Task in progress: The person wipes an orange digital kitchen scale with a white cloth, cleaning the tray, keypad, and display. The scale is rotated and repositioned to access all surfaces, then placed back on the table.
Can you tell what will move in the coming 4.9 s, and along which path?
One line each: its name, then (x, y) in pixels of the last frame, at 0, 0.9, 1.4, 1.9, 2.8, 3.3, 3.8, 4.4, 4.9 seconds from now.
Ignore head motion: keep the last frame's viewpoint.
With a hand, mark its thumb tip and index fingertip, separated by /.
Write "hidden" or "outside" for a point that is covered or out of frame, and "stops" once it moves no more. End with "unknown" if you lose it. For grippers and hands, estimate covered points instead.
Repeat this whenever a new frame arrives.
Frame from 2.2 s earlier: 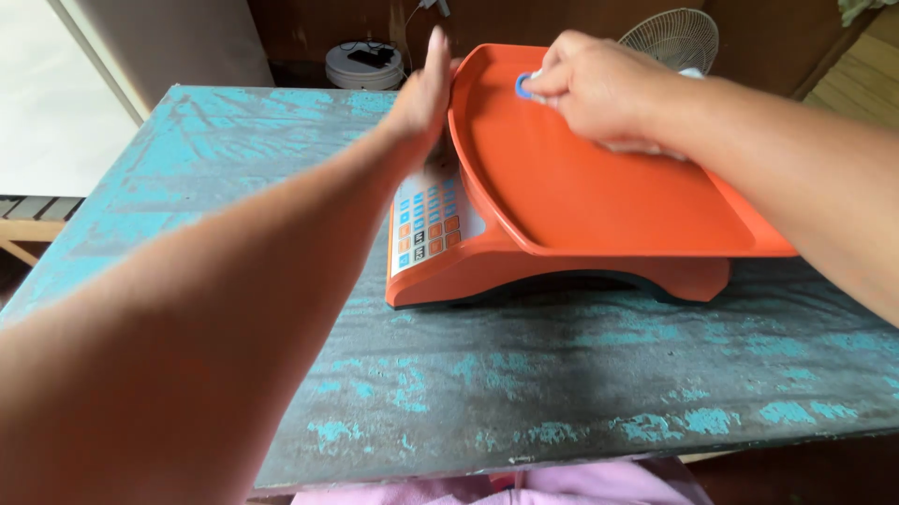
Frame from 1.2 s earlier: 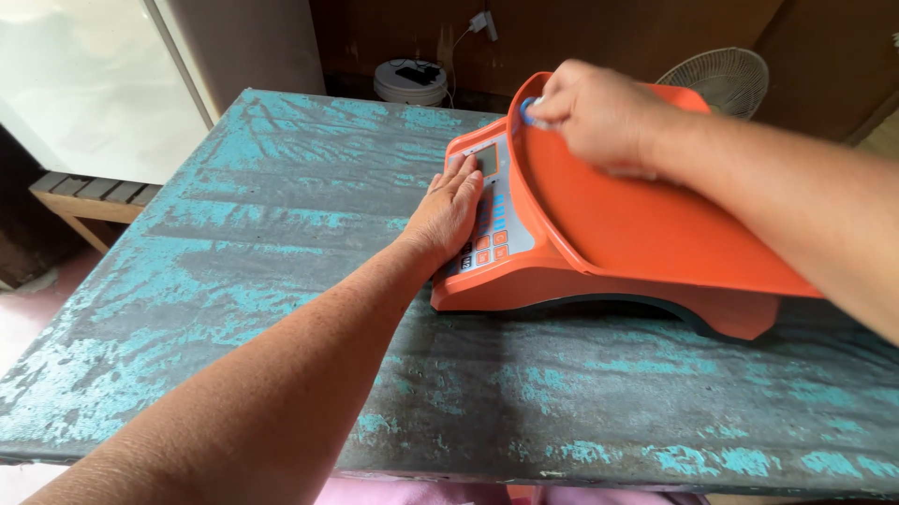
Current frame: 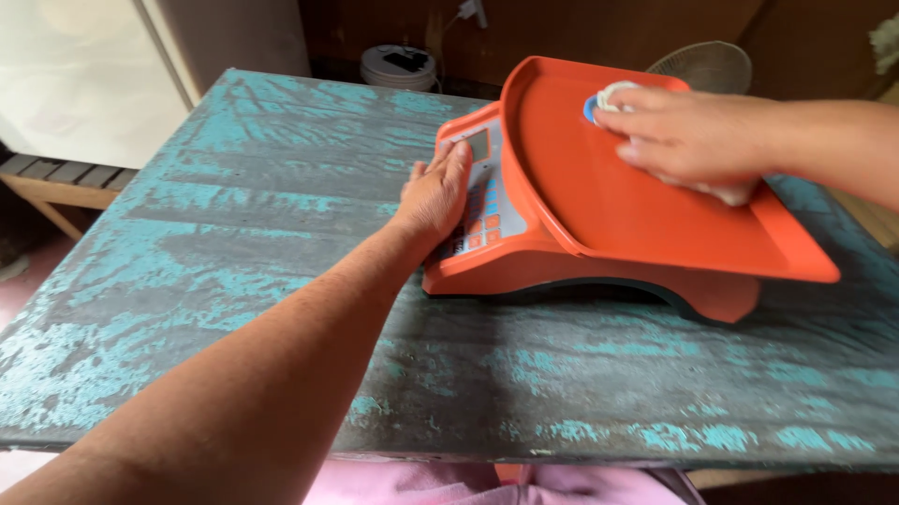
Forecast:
white cloth with blue patch: (625, 109) (673, 104) (729, 196) (553, 172) (651, 97) (551, 82) (681, 111) (690, 166) (625, 112)
left hand: (468, 149)/(461, 142) (525, 146)/(526, 133) (523, 143)/(531, 134) (519, 141)/(525, 133) (522, 140)/(527, 135) (523, 142)/(528, 147) (522, 144)/(526, 132) stops
right hand: (635, 152)/(605, 116) (653, 91)/(657, 74) (714, 197)/(707, 165) (539, 177)/(534, 142) (640, 86)/(653, 71) (538, 63)/(536, 50) (674, 96)/(672, 101) (673, 175)/(690, 137) (640, 116)/(618, 101)

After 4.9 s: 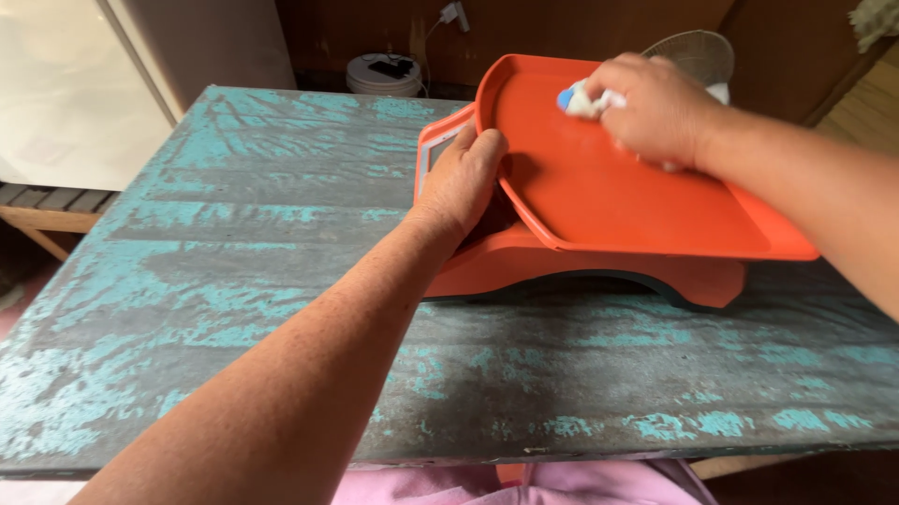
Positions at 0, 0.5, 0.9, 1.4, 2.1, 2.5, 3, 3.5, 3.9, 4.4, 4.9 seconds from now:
white cloth with blue patch: (601, 104) (587, 107) (541, 108) (618, 161) (499, 104) (553, 137) (507, 76) (589, 179) (579, 82) (669, 136) (624, 224)
left hand: (497, 141)/(509, 130) (498, 139)/(504, 124) (497, 138)/(504, 122) (500, 140)/(512, 122) (496, 134)/(509, 127) (497, 131)/(507, 145) (500, 134)/(494, 108) (524, 55)/(496, 51) (558, 81)/(523, 78) (540, 79)/(520, 93) (490, 109)/(489, 85)
right hand: (616, 108)/(594, 94) (575, 112)/(576, 100) (543, 113)/(536, 108) (607, 161)/(598, 126) (507, 119)/(507, 117) (573, 155)/(562, 142) (511, 88)/(507, 78) (621, 203)/(604, 191) (591, 91)/(591, 89) (685, 149)/(681, 137) (618, 282)/(614, 233)

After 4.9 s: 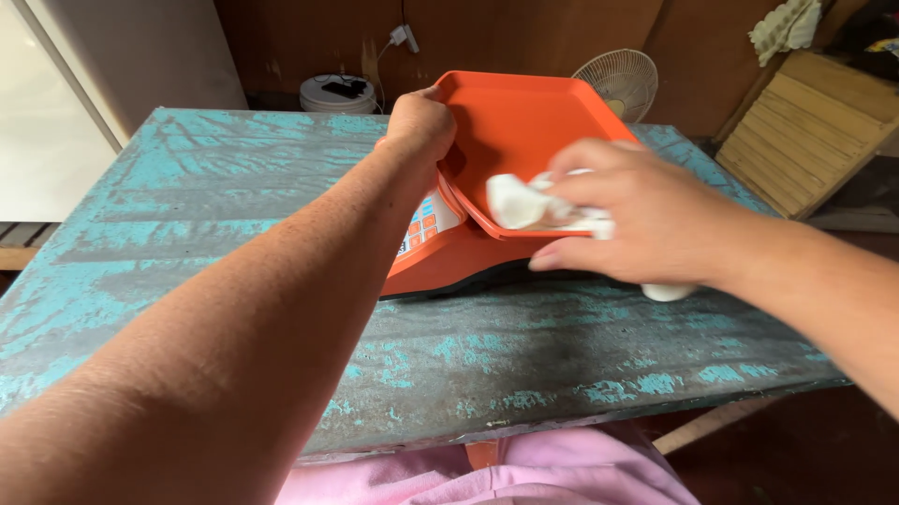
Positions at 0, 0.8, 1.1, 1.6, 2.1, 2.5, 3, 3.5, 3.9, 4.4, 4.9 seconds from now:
orange digital kitchen scale: (523, 185) (498, 210) (503, 204) (520, 208) (564, 209) stops
white cloth with blue patch: (551, 208) (632, 186) (593, 152) (578, 129) (455, 122) (636, 133) (513, 93) (467, 141) (610, 152) (576, 99) (448, 114)
left hand: (435, 119)/(433, 98) (443, 121)/(422, 99) (423, 167)/(433, 132) (463, 186)/(433, 163) (584, 208)/(547, 181) (450, 131)/(441, 81) (444, 123)/(437, 108) (436, 114)/(443, 111) (440, 119)/(429, 109) stops
right hand: (549, 257)/(543, 216) (620, 192)/(597, 197) (576, 156)/(567, 145) (558, 129)/(555, 120) (485, 140)/(468, 130) (621, 134)/(624, 121) (512, 100)/(515, 87) (462, 145)/(450, 140) (613, 162)/(613, 155) (575, 103)/(583, 99) (464, 125)/(464, 133)

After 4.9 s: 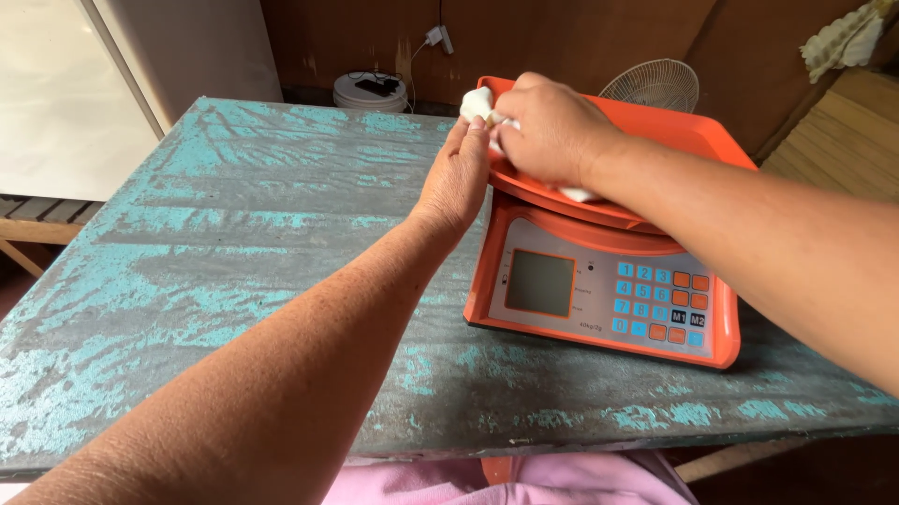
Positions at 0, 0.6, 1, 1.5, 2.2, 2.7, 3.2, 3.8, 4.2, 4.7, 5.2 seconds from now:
white cloth with blue patch: (490, 118) (660, 165) (623, 117) (485, 104) (660, 129) (492, 98) (619, 111) (608, 131) (527, 140) (563, 237) (653, 256)
left hand: (479, 119)/(477, 109) (482, 123)/(471, 113) (479, 120)/(468, 110) (474, 119)/(475, 114) (481, 125)/(470, 114) (480, 121)/(469, 112) (483, 125)/(470, 114) (482, 125)/(470, 112) (484, 125)/(473, 102) (482, 141)/(512, 130) (479, 145)/(512, 127)
right hand: (506, 130)/(505, 138) (646, 175)/(653, 154) (635, 125)/(641, 115) (497, 127)/(502, 123) (676, 138)/(684, 144) (504, 115)/(505, 109) (661, 39)/(648, 22) (585, 147)/(600, 105) (514, 142)/(523, 126) (603, 240)/(566, 228) (688, 253)/(645, 245)

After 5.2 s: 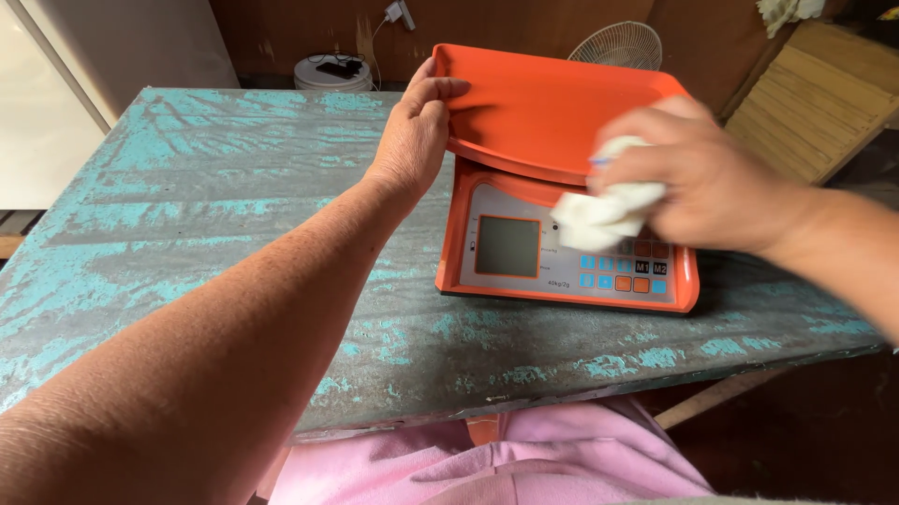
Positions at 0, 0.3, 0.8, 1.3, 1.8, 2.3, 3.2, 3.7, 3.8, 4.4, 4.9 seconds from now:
white cloth with blue patch: (607, 205) (458, 175) (675, 205) (583, 261) (482, 256) (540, 245) (494, 252) (585, 296) (598, 269) (558, 278) (471, 249)
right hand: (640, 199)/(599, 194) (487, 181)/(461, 166) (673, 212)/(657, 198) (591, 289)/(597, 240) (494, 271)/(480, 246) (576, 268)/(552, 230) (509, 260)/(493, 239) (604, 313)/(573, 286) (620, 283)/(594, 251) (564, 291)/(543, 265) (478, 262)/(468, 237)

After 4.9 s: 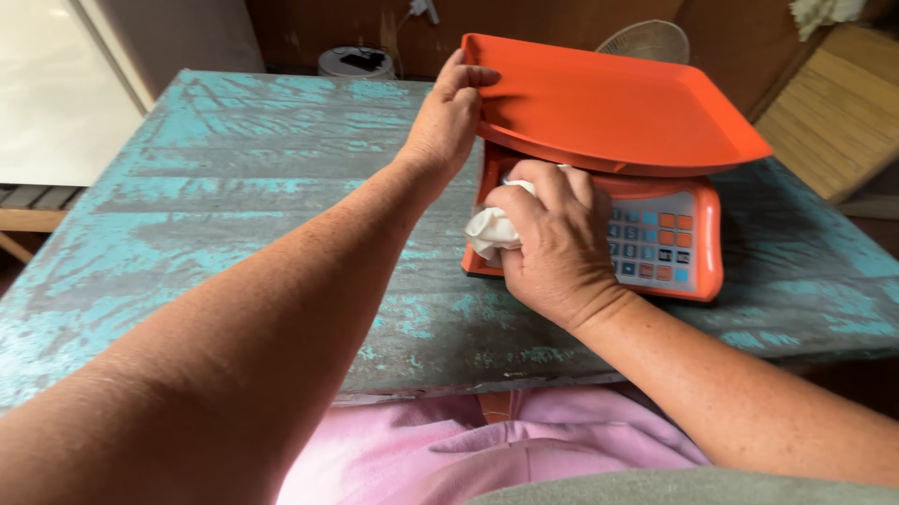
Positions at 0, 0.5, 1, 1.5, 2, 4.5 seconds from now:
orange digital kitchen scale: (604, 168) (604, 168) (604, 168) (604, 165) (594, 129) (501, 81)
white cloth with blue patch: (497, 227) (615, 222) (712, 215) (781, 160) (766, 68) hidden
left hand: (469, 95)/(498, 76) (469, 97)/(499, 80) (474, 101)/(451, 56) (477, 95)/(467, 46) (630, 117)/(606, 53) outside/(478, 0)
right hand: (503, 241)/(495, 215) (635, 240)/(620, 209) (725, 229)/(742, 194) (789, 130)/(772, 117) outside unknown

